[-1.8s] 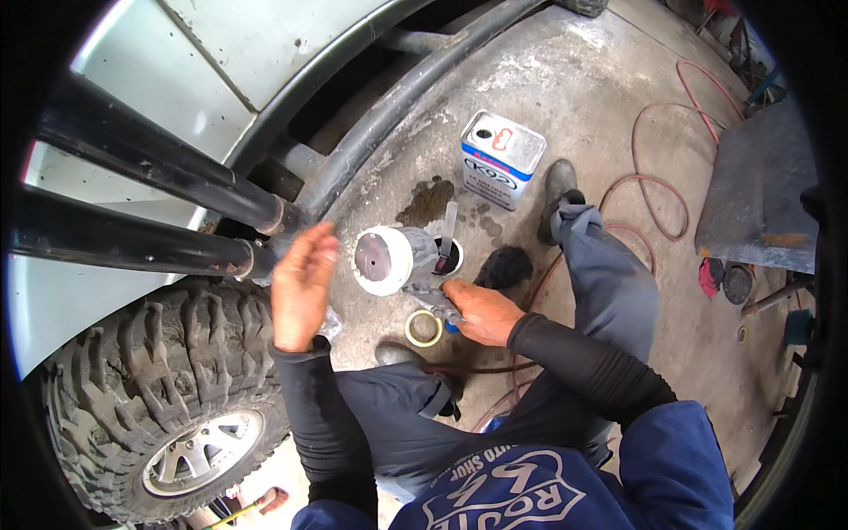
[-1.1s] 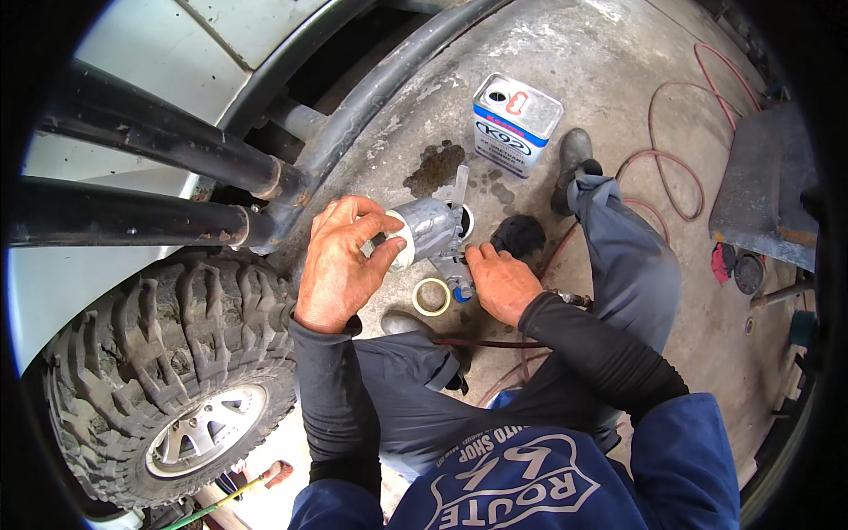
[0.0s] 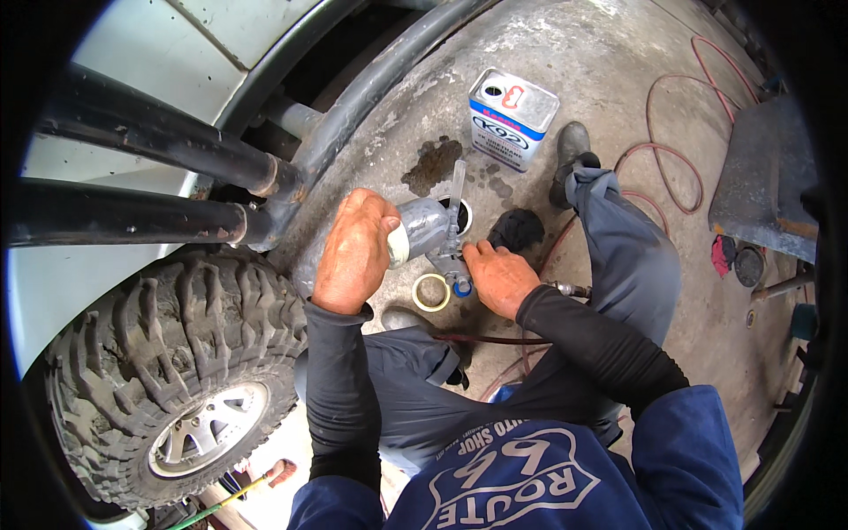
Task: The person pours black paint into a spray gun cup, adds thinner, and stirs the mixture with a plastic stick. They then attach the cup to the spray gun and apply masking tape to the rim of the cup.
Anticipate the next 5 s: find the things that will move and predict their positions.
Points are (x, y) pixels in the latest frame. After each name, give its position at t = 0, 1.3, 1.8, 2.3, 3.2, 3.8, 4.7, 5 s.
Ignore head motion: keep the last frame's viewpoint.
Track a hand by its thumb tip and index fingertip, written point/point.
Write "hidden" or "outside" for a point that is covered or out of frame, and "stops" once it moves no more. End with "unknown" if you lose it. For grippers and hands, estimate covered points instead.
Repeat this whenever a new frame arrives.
metal spray gun with cup: (435, 238) (424, 216) (449, 175) (461, 176) (475, 144) (463, 147) (430, 174) (418, 182)
round spray cup lid: (395, 244) (390, 213) (405, 152) (448, 143) (459, 98) (428, 106) (371, 157) (359, 176)
strip of used masking tape: (400, 245) (291, 57) (175, 156) (143, 199) (477, 202) (494, 239) (362, 169) (230, 180)
right hand: (480, 273)/(475, 255) (477, 257)/(451, 220) (489, 229)/(480, 200) (491, 234)/(476, 196) (502, 210)/(489, 168) (496, 211)/(482, 169) (478, 240)/(464, 188) (480, 250)/(453, 191)

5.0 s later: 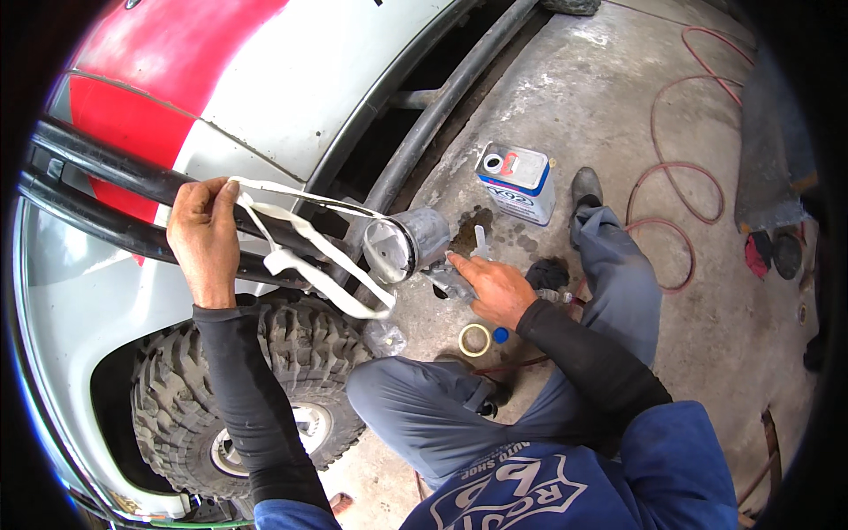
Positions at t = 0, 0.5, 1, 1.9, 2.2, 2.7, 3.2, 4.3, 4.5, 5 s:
metal spray gun with cup: (428, 249) (455, 221) (471, 200) (462, 209) (445, 289) (525, 301) (540, 291) (503, 282) stops
round spray cup lid: (387, 249) (424, 196) (351, 310) (407, 327) (400, 338) (435, 306) (434, 329) (462, 308) stops
strip of used masking tape: (298, 252) (273, 250) (267, 308) (362, 332) (359, 341) (372, 324) (374, 322) (394, 336) (395, 333) (388, 332)
left hand: (230, 185)/(223, 187) (192, 244)/(190, 243) (195, 287)/(191, 282) (337, 313)/(334, 309) (330, 312)/(325, 308) (350, 309)/(350, 307) (359, 315)/(359, 313) (358, 330)/(360, 323) (372, 317)/(372, 316) (348, 302)/(349, 299)
right hand: (483, 295)/(455, 252) (485, 265)/(472, 229) (501, 243)/(498, 215) (501, 248)/(499, 225) (497, 319)/(483, 303) (562, 334)/(565, 324) (579, 318)/(588, 310) (457, 298)/(473, 297) (473, 298)/(491, 299) (488, 235)/(495, 215)

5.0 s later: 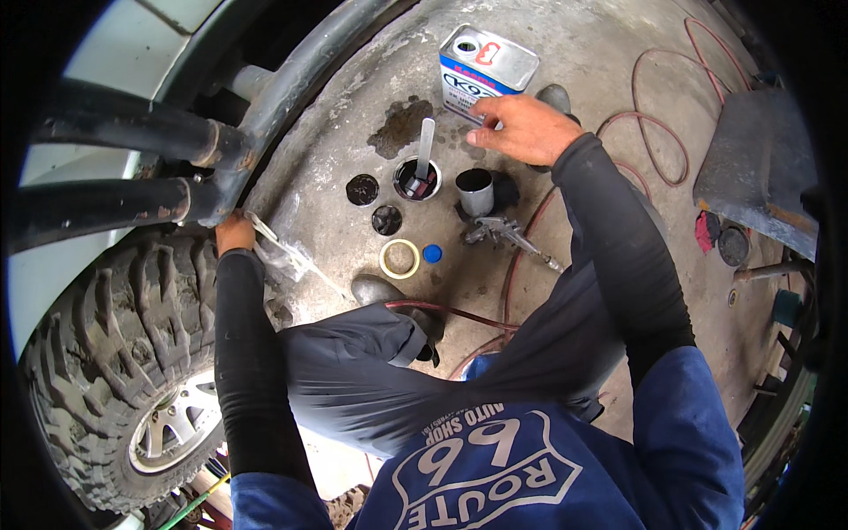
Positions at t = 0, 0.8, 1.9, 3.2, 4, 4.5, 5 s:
metal spray gun with cup: (481, 209) (481, 209) (481, 209) (396, 219) (364, 267) (360, 265) (372, 239)
strip of used masking tape: (289, 249) (284, 229) (280, 221) (298, 226) stops
flat gray stirring stick: (425, 148) (425, 148) (425, 148) (425, 148) (425, 148) (421, 145) (430, 119)
left hand: (238, 215)/(240, 210) (251, 205)/(244, 205) (242, 205)/(239, 206) (428, 249)/(439, 241) (400, 267)/(386, 256) (396, 273)/(386, 259) (381, 245)/(390, 238)
right hand: (461, 136)/(467, 111) (473, 117)/(483, 100) (476, 112)/(488, 96) (441, 261)/(445, 247) (436, 187)/(417, 142) (437, 210)/(407, 158) (432, 195)/(417, 132)

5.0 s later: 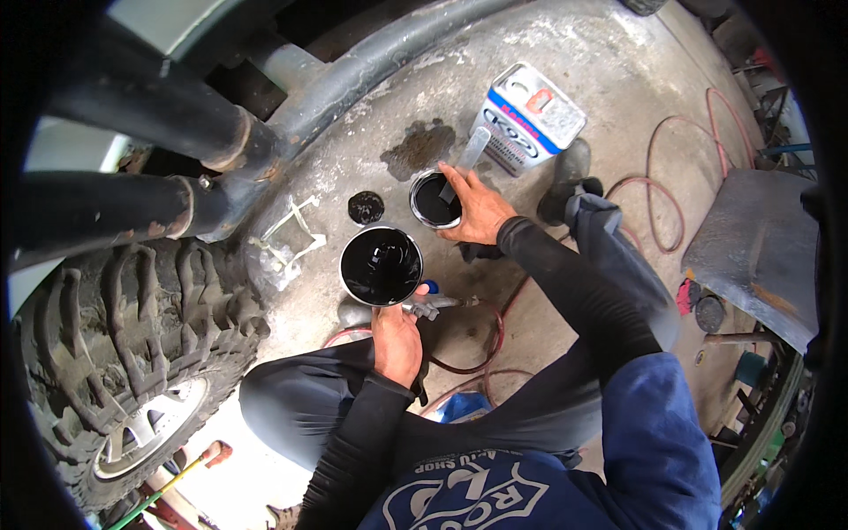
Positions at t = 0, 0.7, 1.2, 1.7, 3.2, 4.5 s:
metal spray gun with cup: (387, 278) (445, 231) (502, 252) (483, 238) (481, 226) (476, 225)
small can of black paint: (437, 200) (491, 258) (584, 204) (632, 246) (541, 305) (555, 237)
flat gray stirring stick: (468, 156) (575, 128) (679, 123) (711, 134) (543, 116) (633, 91)
left hand: (393, 284)/(402, 277) (444, 253)/(448, 247) (492, 296)/(493, 258) (480, 272)/(491, 276) (483, 270)/(487, 271) (483, 275)/(485, 266)
right hand: (446, 233)/(444, 163) (526, 231)/(514, 105) (568, 214)/(613, 70) (605, 231)/(629, 79) (570, 178)/(519, 91) (576, 205)/(557, 78)

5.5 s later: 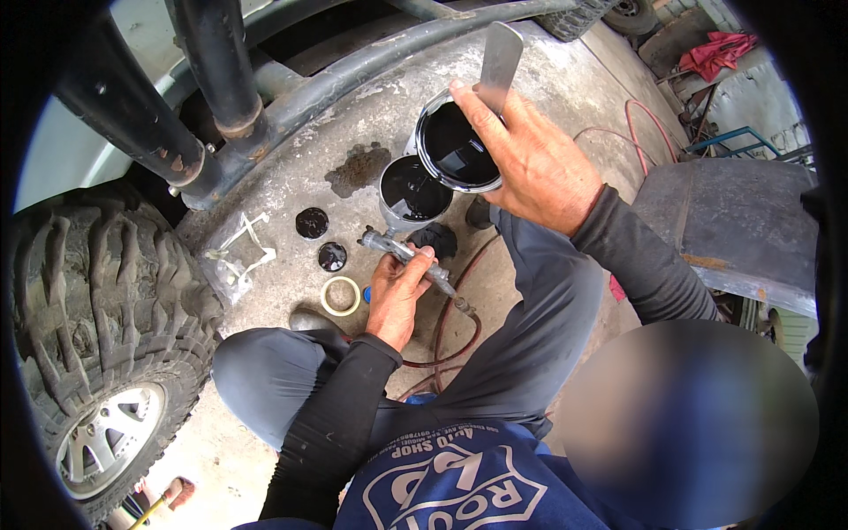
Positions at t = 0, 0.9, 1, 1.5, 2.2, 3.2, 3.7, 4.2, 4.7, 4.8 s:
small can of black paint: (461, 140) (457, 151) (457, 152) (453, 146) (450, 148) stops
flat gray stirring stick: (496, 77) (485, 92) (485, 93) (479, 88) (471, 92) stops
right hand: (495, 176)/(461, 87) (495, 182)/(456, 98) (494, 186)/(457, 102) (494, 176)/(454, 98) (487, 162)/(447, 97) stops

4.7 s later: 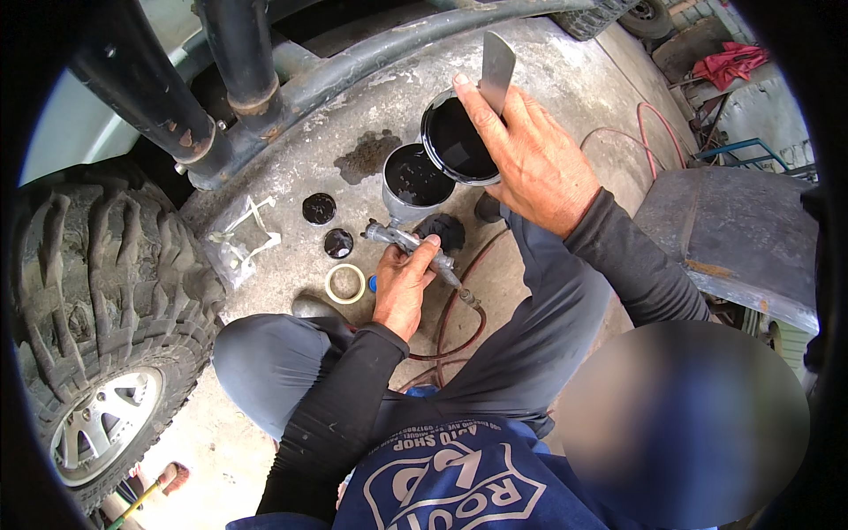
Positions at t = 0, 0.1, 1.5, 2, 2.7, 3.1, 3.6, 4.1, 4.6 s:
metal spray gun with cup: (416, 205) (416, 205) (373, 210) (340, 231) (361, 224) (370, 213) (403, 200) (420, 200) (428, 201)
small can of black paint: (466, 135) (465, 135) (422, 151) (359, 178) (365, 172) stops
flat gray stirring stick: (495, 78) (494, 78) (456, 112) (382, 148) stops
K92 thinner tin: hidden hidden (477, 120) (477, 120) (463, 122) (473, 131) (548, 188) (559, 232) (558, 244)
left hand: (431, 239)/(428, 242) (431, 239)/(428, 242) (398, 248)/(395, 246) (374, 260)/(374, 251) (391, 259)/(390, 252) (398, 250)/(389, 249) (417, 240)/(410, 236) (429, 239)/(419, 234) (440, 242)/(429, 236)

